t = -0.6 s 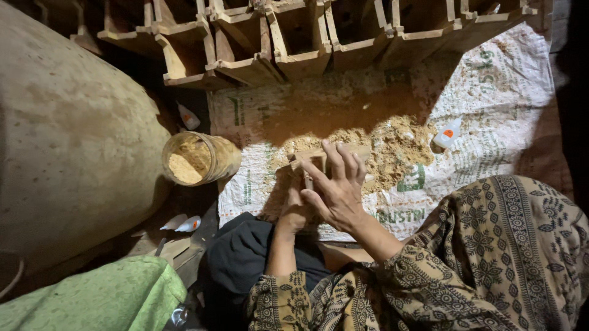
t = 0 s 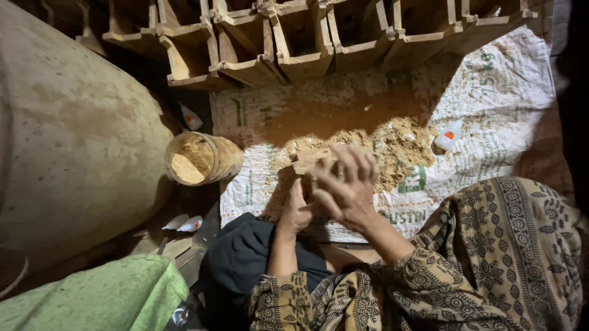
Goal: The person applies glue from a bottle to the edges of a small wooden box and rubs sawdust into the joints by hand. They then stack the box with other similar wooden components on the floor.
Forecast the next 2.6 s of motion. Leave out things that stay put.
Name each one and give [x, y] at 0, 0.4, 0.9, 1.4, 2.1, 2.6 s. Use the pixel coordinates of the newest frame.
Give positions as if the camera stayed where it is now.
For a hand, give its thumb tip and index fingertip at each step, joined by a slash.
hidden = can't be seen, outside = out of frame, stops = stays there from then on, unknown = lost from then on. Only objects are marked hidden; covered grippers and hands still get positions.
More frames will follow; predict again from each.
left hand: [322, 187]/[314, 189] [322, 200]/[312, 188] [320, 200]/[312, 187] [328, 200]/[312, 179] [329, 196]/[302, 175] [333, 198]/[315, 184]
right hand: [313, 190]/[309, 171] [316, 186]/[316, 162] [307, 194]/[302, 174] [334, 182]/[333, 165] [377, 173]/[380, 164] [384, 159]/[385, 155]

